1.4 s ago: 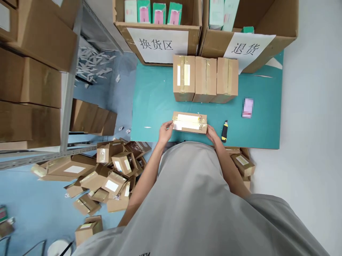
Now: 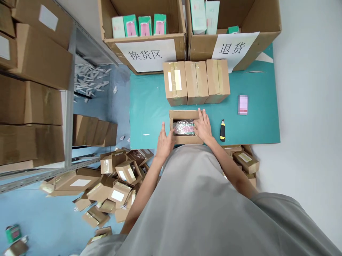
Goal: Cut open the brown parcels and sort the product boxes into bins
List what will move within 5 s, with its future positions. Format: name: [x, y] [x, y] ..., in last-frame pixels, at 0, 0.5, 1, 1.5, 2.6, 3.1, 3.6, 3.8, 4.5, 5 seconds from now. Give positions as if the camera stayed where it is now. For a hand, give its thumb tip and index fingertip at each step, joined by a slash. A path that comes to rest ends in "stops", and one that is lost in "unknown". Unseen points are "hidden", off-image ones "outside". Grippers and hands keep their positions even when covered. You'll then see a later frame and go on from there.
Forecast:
clear plastic cushioning wrap: [184, 127] [184, 127] [190, 128] [187, 125] [147, 114] [157, 123] stops
green and pink product box: hidden hidden hidden hidden [186, 128] [186, 129] [187, 125] [186, 123] [170, 103] [137, 117]
left hand: [177, 140]/[175, 130] [176, 134]/[174, 126] [184, 132]/[183, 122] [178, 128]/[180, 125] [146, 126]/[146, 122] [177, 131]/[179, 126] [175, 130]/[180, 122] [173, 129]/[177, 117] [179, 128]/[166, 118] [158, 146]/[140, 139]
right hand: [195, 126]/[192, 123] [194, 132]/[192, 127] [209, 130]/[208, 126] [193, 128]/[193, 124] [150, 122]/[146, 121] [196, 131]/[193, 129] [197, 129]/[193, 123] [197, 126]/[193, 118] [165, 74]/[169, 63] [135, 70]/[137, 25]

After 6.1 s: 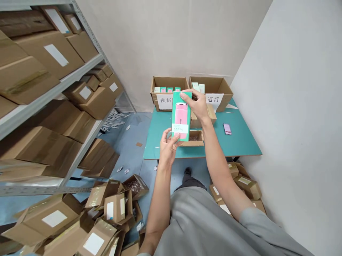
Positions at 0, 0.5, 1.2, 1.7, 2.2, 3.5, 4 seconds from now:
green and pink product box: [182, 117] [179, 114] [183, 116] [179, 117] [184, 115] [186, 124] [184, 132]
left hand: [178, 133]/[172, 129] [167, 128]/[169, 127] [171, 129]/[171, 126] [167, 127]/[172, 125] [173, 128]/[171, 125] [174, 132]/[174, 130] [180, 132]/[172, 123]
right hand: [180, 92]/[180, 94] [187, 90]/[189, 94] [183, 95]/[185, 94] [187, 94]/[183, 94] [192, 95]/[189, 95] [184, 132]/[185, 121] [194, 122]/[191, 126]

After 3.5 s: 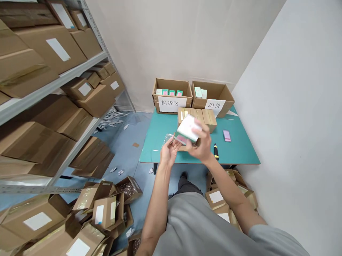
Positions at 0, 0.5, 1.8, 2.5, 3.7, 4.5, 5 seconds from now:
green and pink product box: [188, 131] [184, 138] [196, 141] [186, 126] [203, 90] [208, 97] [208, 97]
left hand: [174, 138]/[174, 135] [181, 139]/[172, 128] [206, 160]/[204, 157] [188, 127]/[182, 128] [203, 93]/[202, 92] [195, 104]/[196, 104] [170, 144]/[162, 138]
right hand: [185, 140]/[187, 129] [195, 129]/[191, 132] unknown

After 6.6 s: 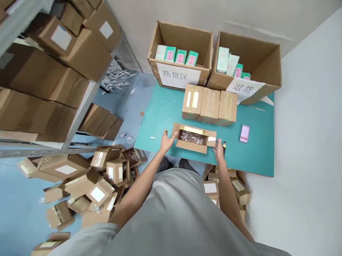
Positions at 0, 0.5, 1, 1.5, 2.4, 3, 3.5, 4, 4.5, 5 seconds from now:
brown cardboard parcel with yellowish tape: [192, 139] [156, 146] [23, 217] hidden hidden hidden hidden hidden hidden hidden
brown cardboard parcel with white labels: [228, 108] [228, 108] [228, 108] [228, 108] [228, 108] [228, 108] [228, 108] [228, 108] [230, 106] [230, 140]
left hand: [177, 133]/[172, 129] [138, 150]/[141, 151] [13, 243]/[22, 238] [110, 185]/[115, 183] [201, 189]/[199, 182] [210, 166]/[206, 161] [205, 136]/[204, 135] [208, 135]/[205, 135] [207, 145]/[203, 143] [199, 141]/[198, 140]
right hand: [220, 138]/[213, 138] [175, 138]/[169, 138] [41, 183]/[55, 181] [126, 169]/[129, 171] [214, 199]/[210, 192] [221, 164]/[217, 160] [218, 139]/[216, 137] [215, 110]/[230, 107] [221, 116]/[234, 112] [229, 149]/[248, 143]

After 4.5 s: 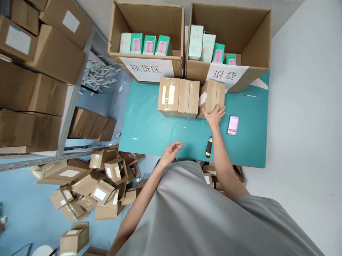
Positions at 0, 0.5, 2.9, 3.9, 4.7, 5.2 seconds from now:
brown cardboard parcel with white labels: [212, 98] [209, 139] [160, 140] [157, 147] [157, 138] [161, 140]
left hand: [183, 147]/[182, 144] [175, 144]/[177, 140] [141, 146]/[146, 146] [137, 145]/[141, 144] [142, 144]/[146, 141] [144, 150]/[147, 147]
right hand: [203, 110]/[218, 104] [208, 148]/[229, 140] [172, 152]/[174, 147] [178, 151]/[178, 149] [168, 148]/[172, 144] unknown

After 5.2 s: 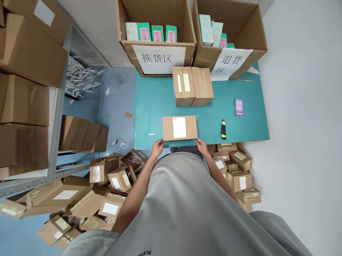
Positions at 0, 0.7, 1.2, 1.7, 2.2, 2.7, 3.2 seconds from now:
brown cardboard parcel with white labels: [180, 128] [180, 130] [180, 130] [179, 131] [189, 131] [197, 131] [180, 134]
left hand: [165, 140]/[165, 138] [161, 132]/[164, 131] [165, 141]/[166, 138] [163, 131]/[164, 134] [182, 137]/[183, 134] [199, 145]/[202, 137] [167, 136]/[165, 136]

